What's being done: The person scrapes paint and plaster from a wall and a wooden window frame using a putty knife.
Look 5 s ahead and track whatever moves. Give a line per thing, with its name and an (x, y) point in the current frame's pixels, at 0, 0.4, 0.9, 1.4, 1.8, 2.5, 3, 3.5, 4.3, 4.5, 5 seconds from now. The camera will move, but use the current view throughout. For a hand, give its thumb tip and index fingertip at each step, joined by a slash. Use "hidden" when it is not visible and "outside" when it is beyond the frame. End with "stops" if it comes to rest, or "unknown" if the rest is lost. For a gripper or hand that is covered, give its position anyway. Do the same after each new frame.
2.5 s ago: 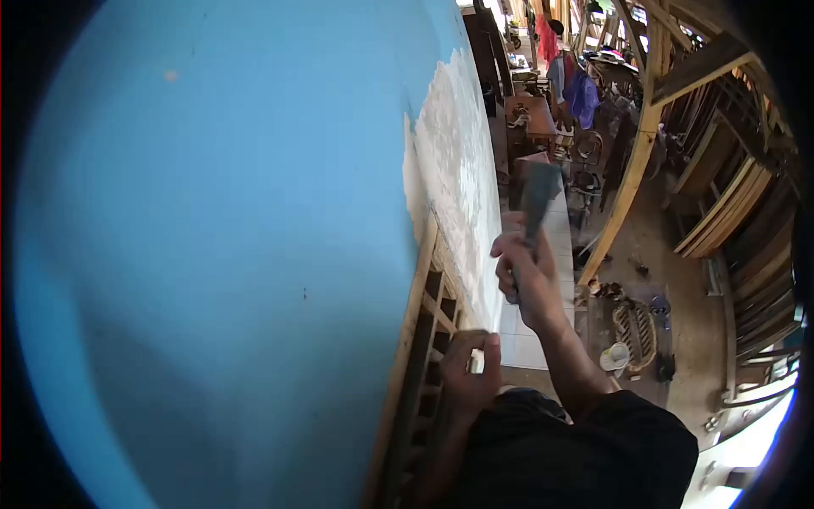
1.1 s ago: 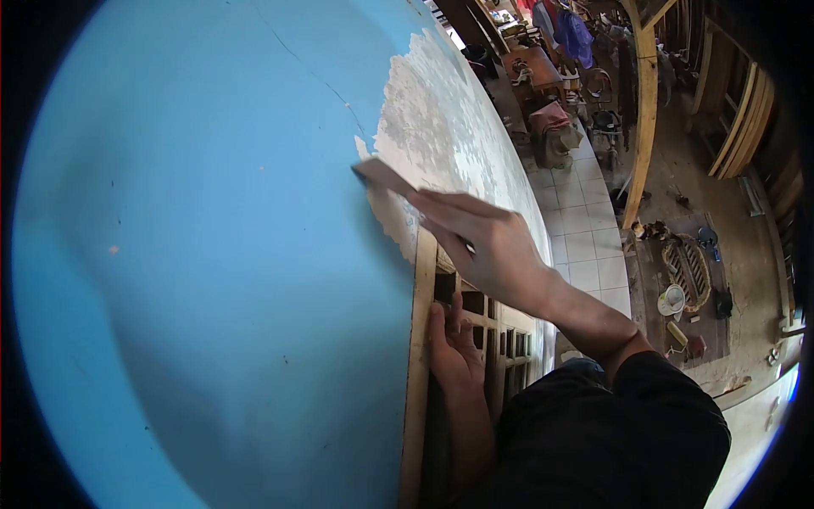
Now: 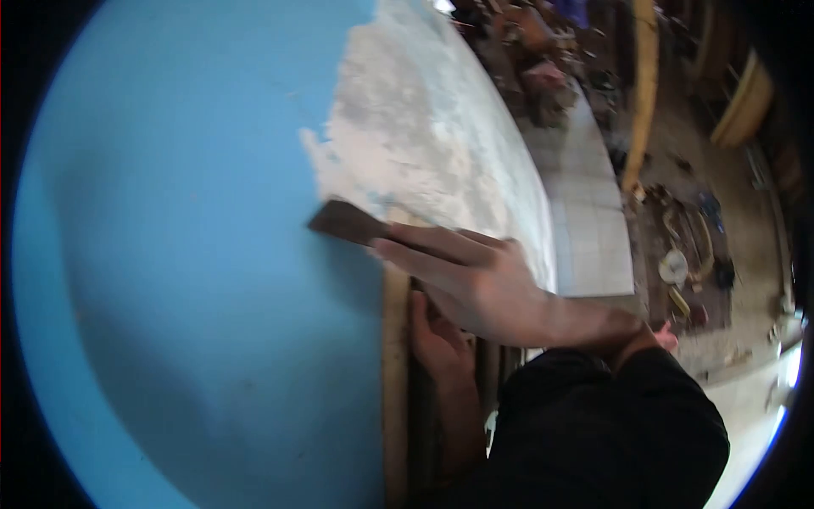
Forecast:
metal putty knife: (360, 227) (369, 250) (370, 256) (368, 265) (363, 246) (388, 294) (393, 281) (388, 282) (400, 311) (401, 324) (402, 338)
left hand: (411, 297)/(420, 279) (403, 288)/(411, 269) (402, 290)/(408, 270) (410, 291)/(415, 268) (421, 301)/(424, 275) (409, 303)/(410, 279) (407, 307)/(410, 284) (417, 306)/(420, 284) (423, 308)/(428, 291) (417, 306)/(425, 289) (423, 313)/(423, 289)
right hand: (437, 278)/(388, 248) (427, 309)/(386, 272) (431, 303)/(392, 266) (433, 306)/(390, 279) (433, 292)/(388, 269) (437, 329)/(407, 306) (434, 328)/(412, 300) (441, 330)/(413, 300) (451, 346)/(426, 323) (451, 359)/(422, 341) (451, 373)/(422, 354)

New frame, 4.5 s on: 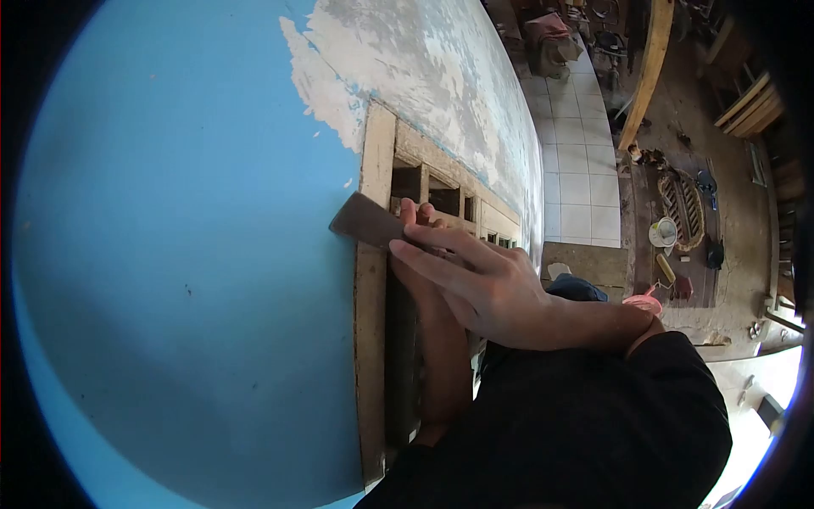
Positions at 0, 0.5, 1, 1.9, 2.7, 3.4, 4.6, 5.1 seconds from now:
metal putty knife: (378, 227) (379, 244) (374, 208) (379, 202) (372, 194) (371, 194) (363, 186) (347, 146)
left hand: (399, 222)/(409, 206) (405, 227)/(407, 203) (402, 225)/(413, 203) (423, 216)/(430, 206) (413, 219)/(419, 200) (407, 214)/(414, 200) (426, 212)/(408, 196) (409, 208)/(413, 201)
right hand: (436, 274)/(402, 246) (435, 292)/(402, 263) (426, 268)/(399, 235) (431, 248)/(399, 219) (428, 254)/(393, 219) (435, 237)/(391, 212) (431, 228)/(384, 208) (420, 196)/(373, 168)

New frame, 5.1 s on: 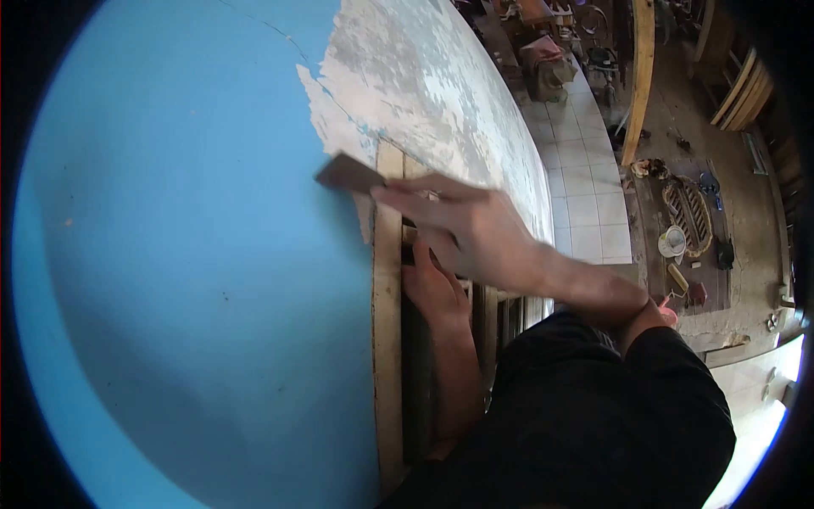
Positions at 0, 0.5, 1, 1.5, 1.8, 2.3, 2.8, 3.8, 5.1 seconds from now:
metal putty knife: (361, 178) (352, 176) (351, 176) (336, 135) (347, 134) (352, 154) (337, 126) (317, 79) (342, 100)
right hand: (426, 220)/(384, 197) (421, 213)/(376, 190) (427, 217)/(374, 193) (402, 173)/(356, 149) (404, 180)/(362, 153) (411, 199)/(370, 170) (397, 166)/(359, 138) (378, 119)/(346, 101) (393, 150)/(366, 127)

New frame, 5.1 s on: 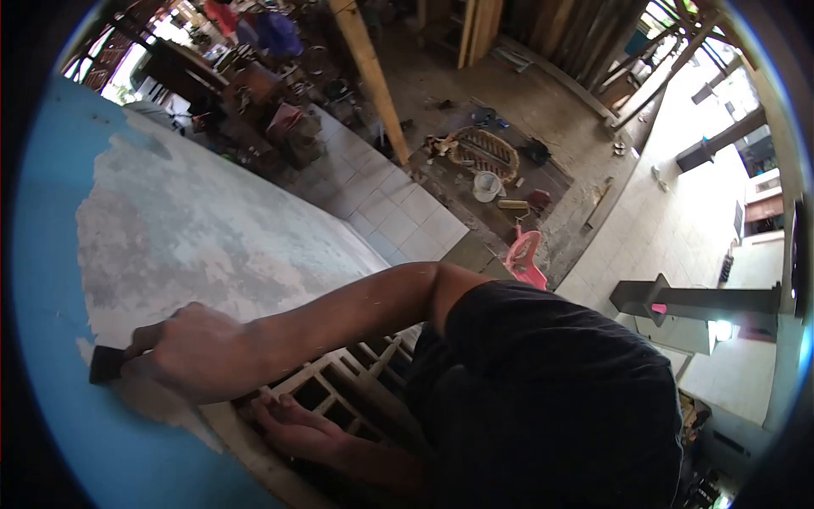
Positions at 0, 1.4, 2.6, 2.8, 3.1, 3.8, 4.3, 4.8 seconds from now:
metal putty knife: (114, 364) (93, 336) (94, 323) (99, 326) (105, 340) (99, 330) stops
left hand: (257, 400)/(262, 393) (256, 397)/(257, 407) (256, 395)/(262, 413) (260, 395)/(260, 409) stops
right hand: (170, 377)/(144, 370) (140, 344)/(117, 339) (141, 324)/(117, 321) (147, 330)/(121, 323) (158, 340)/(125, 339) (146, 330)/(116, 330) (149, 337)/(118, 335) (138, 321)/(112, 323)

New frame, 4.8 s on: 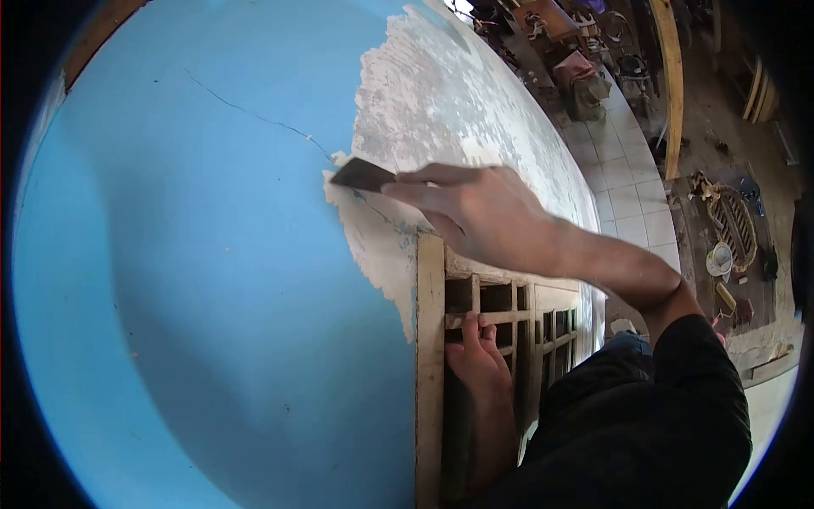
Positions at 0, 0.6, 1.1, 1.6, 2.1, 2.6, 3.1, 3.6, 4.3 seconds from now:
metal putty knife: (373, 178) (360, 137) (380, 170) (369, 152) (372, 151) (377, 154) (377, 141) (370, 134) (369, 120)
right hand: (426, 199)/(389, 183) (414, 166)/(380, 143) (439, 195)/(399, 175) (433, 187)/(393, 166) (431, 179)/(391, 160) (427, 171)/(398, 155) (432, 163)/(398, 153) (423, 161)/(386, 143) (413, 147)/(392, 126)

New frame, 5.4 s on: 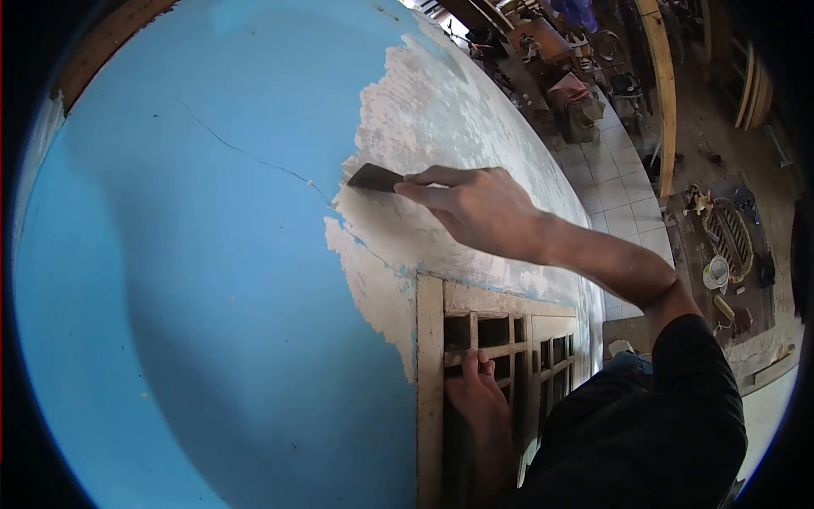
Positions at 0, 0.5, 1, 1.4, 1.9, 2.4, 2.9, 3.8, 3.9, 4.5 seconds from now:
metal putty knife: (384, 179) (374, 152) (387, 157) (376, 144) (364, 124) (370, 133) (357, 114) (356, 116) (342, 101) (346, 108)
right hand: (429, 198)/(399, 187) (418, 174)/(396, 163) (425, 173)/(402, 166) (413, 160)/(392, 155) (408, 138)/(383, 135) (402, 140)/(376, 138) (397, 130)/(372, 125) (390, 125)/(370, 123) (378, 112)/(357, 111) (382, 119)/(359, 117)

